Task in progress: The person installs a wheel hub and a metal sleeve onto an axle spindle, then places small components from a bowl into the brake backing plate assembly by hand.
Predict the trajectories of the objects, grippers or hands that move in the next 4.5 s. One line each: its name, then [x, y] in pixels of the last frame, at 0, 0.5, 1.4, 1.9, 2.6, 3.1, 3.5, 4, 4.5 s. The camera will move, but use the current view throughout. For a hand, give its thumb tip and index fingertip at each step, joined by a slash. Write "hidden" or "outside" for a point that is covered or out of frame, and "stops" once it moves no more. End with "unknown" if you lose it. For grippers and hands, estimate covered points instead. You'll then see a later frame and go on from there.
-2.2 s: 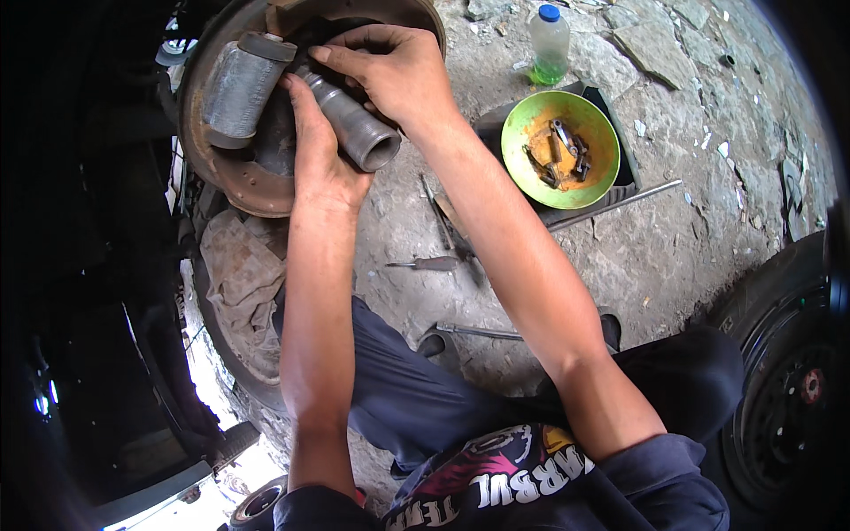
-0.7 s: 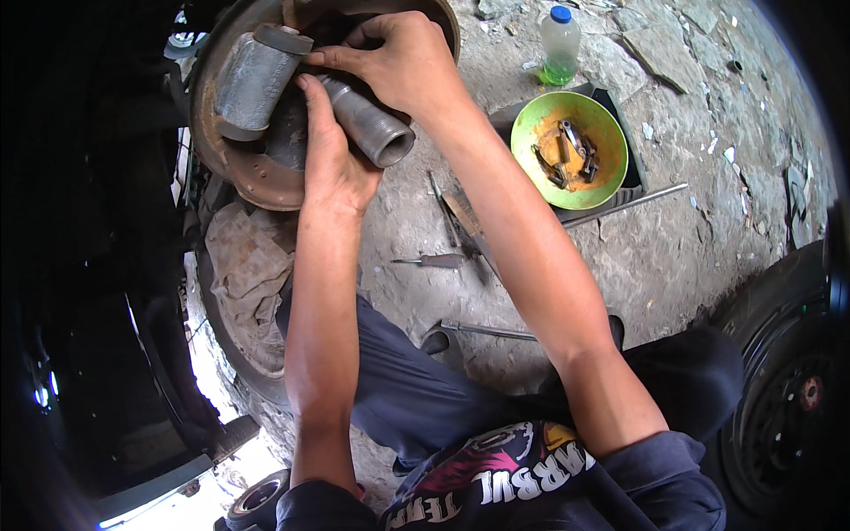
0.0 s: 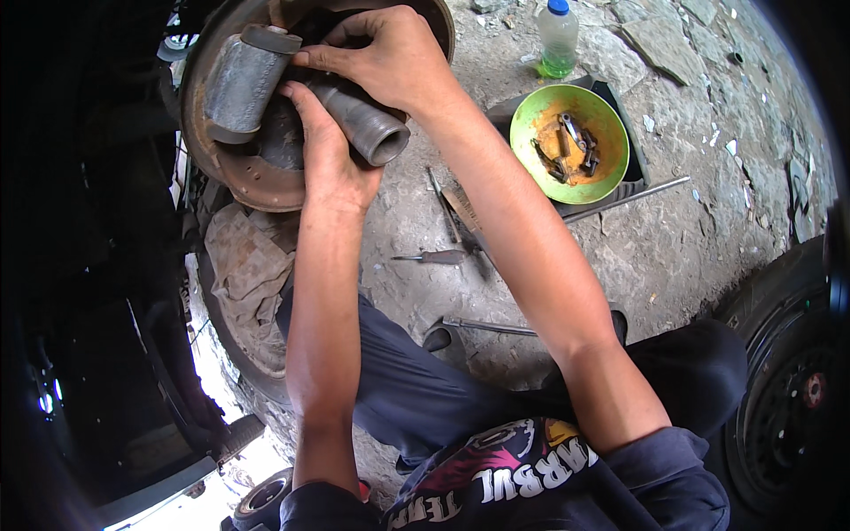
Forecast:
left hand: [283, 86]/[338, 63] [282, 86]/[347, 59] [286, 82]/[349, 53] [288, 81]/[344, 54] [288, 84]/[348, 61] [293, 73]/[355, 57] [301, 68]/[360, 58] [303, 69]/[368, 69] [302, 67]/[373, 75]
right hand: [304, 63]/[329, 49] [305, 64]/[329, 59] [313, 59]/[339, 49] [326, 51]/[345, 53] [327, 49]/[351, 55] [349, 48]/[358, 54] [355, 50]/[363, 52] [365, 54]/[363, 62] [368, 50]/[364, 56]

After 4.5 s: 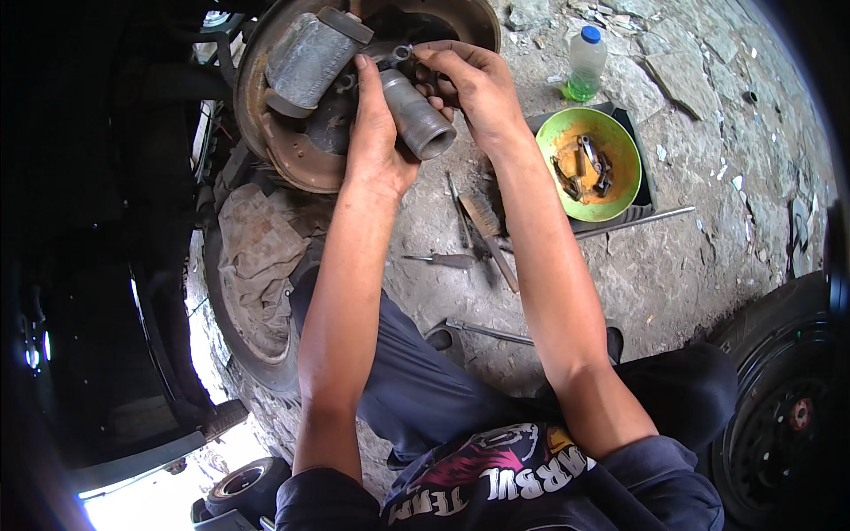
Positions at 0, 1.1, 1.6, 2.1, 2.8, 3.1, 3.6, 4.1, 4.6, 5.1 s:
threaded steel spindle sleeve: [413, 115] [384, 114] [375, 107] [380, 109] [381, 110] [383, 111] [381, 113] [381, 113] [382, 112] [380, 105]
left hand: [355, 57]/[419, 76] [338, 59]/[377, 55] [331, 63]/[382, 54] [330, 63]/[386, 52] [321, 75]/[380, 55] [323, 73]/[378, 50] [322, 78]/[371, 60] [318, 78]/[372, 60] [320, 70]/[375, 56] [312, 76]/[399, 84]
right hand: [420, 51]/[413, 57] [356, 43]/[386, 47] [355, 43]/[389, 58] [352, 46]/[388, 59] [350, 51]/[387, 63] [353, 43]/[381, 49] [349, 51]/[368, 38] [348, 49]/[371, 39] [367, 53]/[376, 48] [438, 36]/[461, 43]

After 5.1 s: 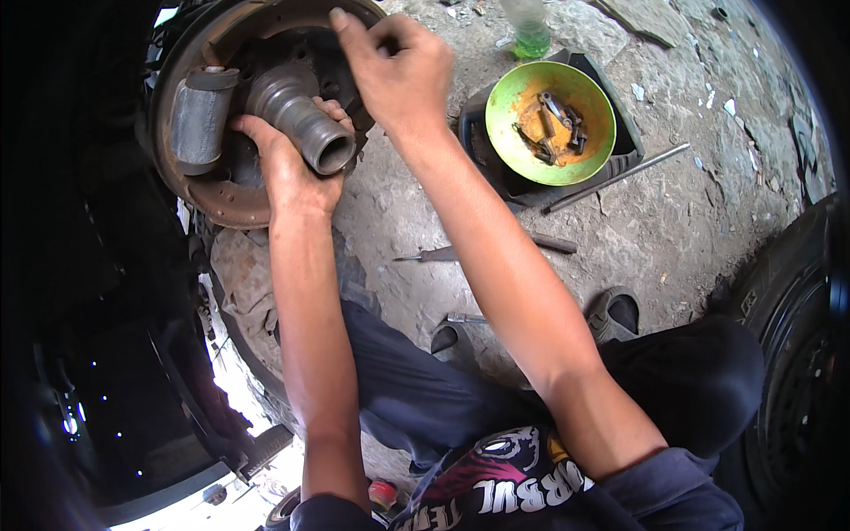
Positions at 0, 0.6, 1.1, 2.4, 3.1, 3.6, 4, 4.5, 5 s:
right hand: [327, 42]/[363, 38] [328, 40]/outside [329, 39]/outside [325, 39]/outside [325, 39]/outside [329, 40]/outside [328, 41]/outside [355, 22]/[390, 7] [324, 26]/[319, 9]

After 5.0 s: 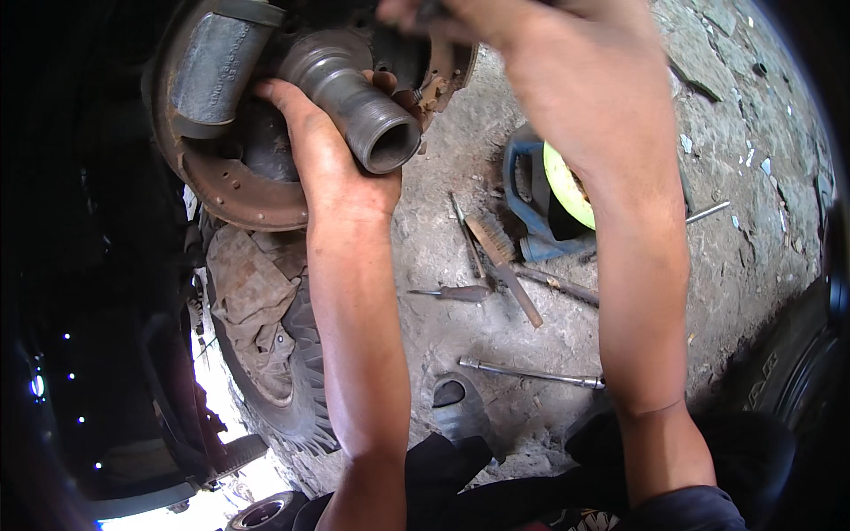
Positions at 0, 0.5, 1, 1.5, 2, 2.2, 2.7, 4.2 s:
small combination wrench: [428, 13] hidden hidden hidden hidden hidden [326, 36] [369, 15]
right hand: outside [335, 46]/[334, 40] [336, 40]/[334, 38] [337, 46]/[340, 45] [336, 30]/[327, 26] [327, 14]/[323, 10] [350, 15]/[368, 33] [380, 50]/[392, 50]

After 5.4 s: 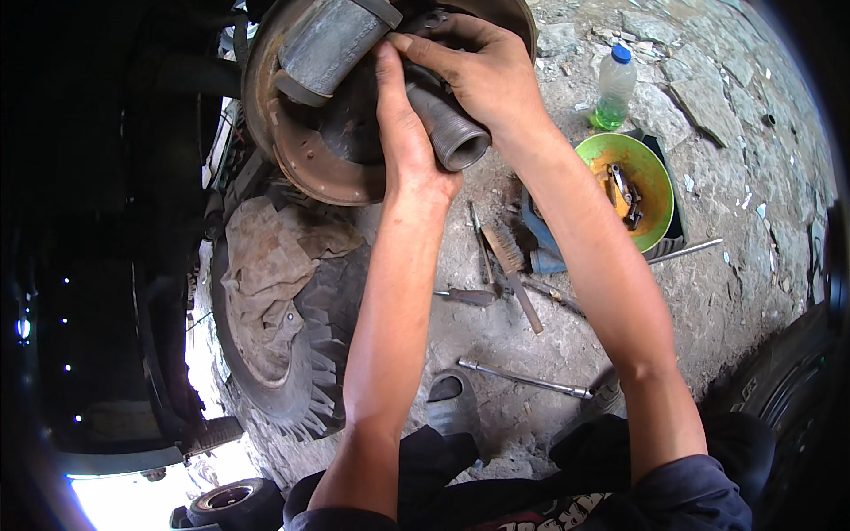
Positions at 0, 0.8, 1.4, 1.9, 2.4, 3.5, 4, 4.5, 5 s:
threaded steel spindle sleeve: [440, 121] [429, 117] [418, 122] [414, 128] [411, 105] [407, 110] [405, 99] stops
left hand: [371, 51]/[418, 38] [348, 65]/[433, 87] [346, 67]/[424, 99] [347, 77]/[420, 107] [353, 69]/[418, 88] [294, 201]/[252, 164] [327, 88]/[244, 54] [394, 162]/[364, 76] [413, 173]/[352, 76]
right hand: [401, 43]/[408, 44] [510, 85]/[547, 79] [458, 67]/[475, 55] [496, 85]/[505, 104] [431, 95]/[430, 83] [415, 113]/[433, 82] [415, 103]/[425, 67] [415, 101]/[414, 64] [416, 101]/[423, 59]

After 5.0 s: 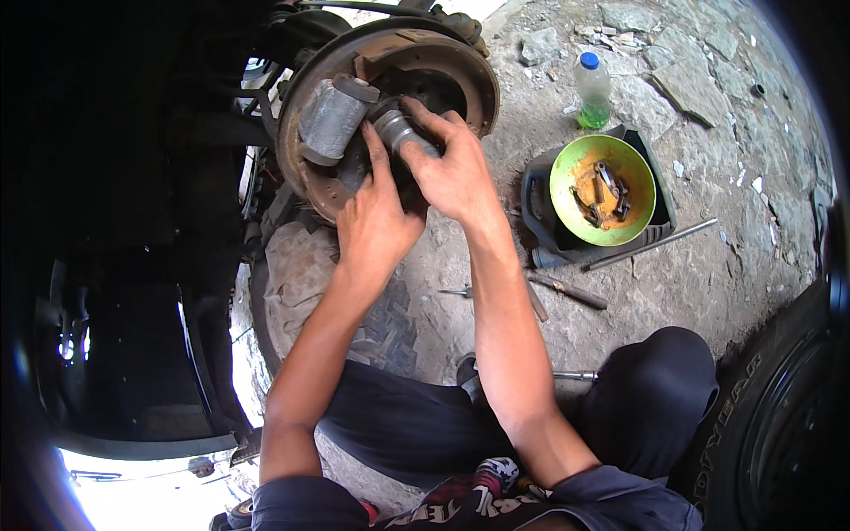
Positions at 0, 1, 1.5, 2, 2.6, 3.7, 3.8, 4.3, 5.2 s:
threaded steel spindle sleeve: [405, 138] [400, 141] [400, 146] [404, 148] [404, 145] [420, 145] [424, 154] [426, 153] [416, 155]
small dark bolt: hidden hidden hidden hidden hidden hidden [441, 123] [446, 131] [413, 126]
left hand: [417, 197]/[358, 126] [410, 194]/[360, 136] [403, 193]/[365, 170] [409, 182]/[421, 168] [417, 162]/[418, 163] [402, 141]/[436, 119] [407, 139]/[448, 133] [406, 138]/[452, 149] [406, 149]/[400, 137]
right hand: [409, 145]/[412, 105] [409, 150]/[398, 101] [409, 152]/[396, 104] [416, 140]/[411, 95] [420, 136]/[415, 91] [441, 106]/[445, 94] [446, 113]/[437, 130] [443, 116]/[435, 142] [424, 109]/[419, 117]

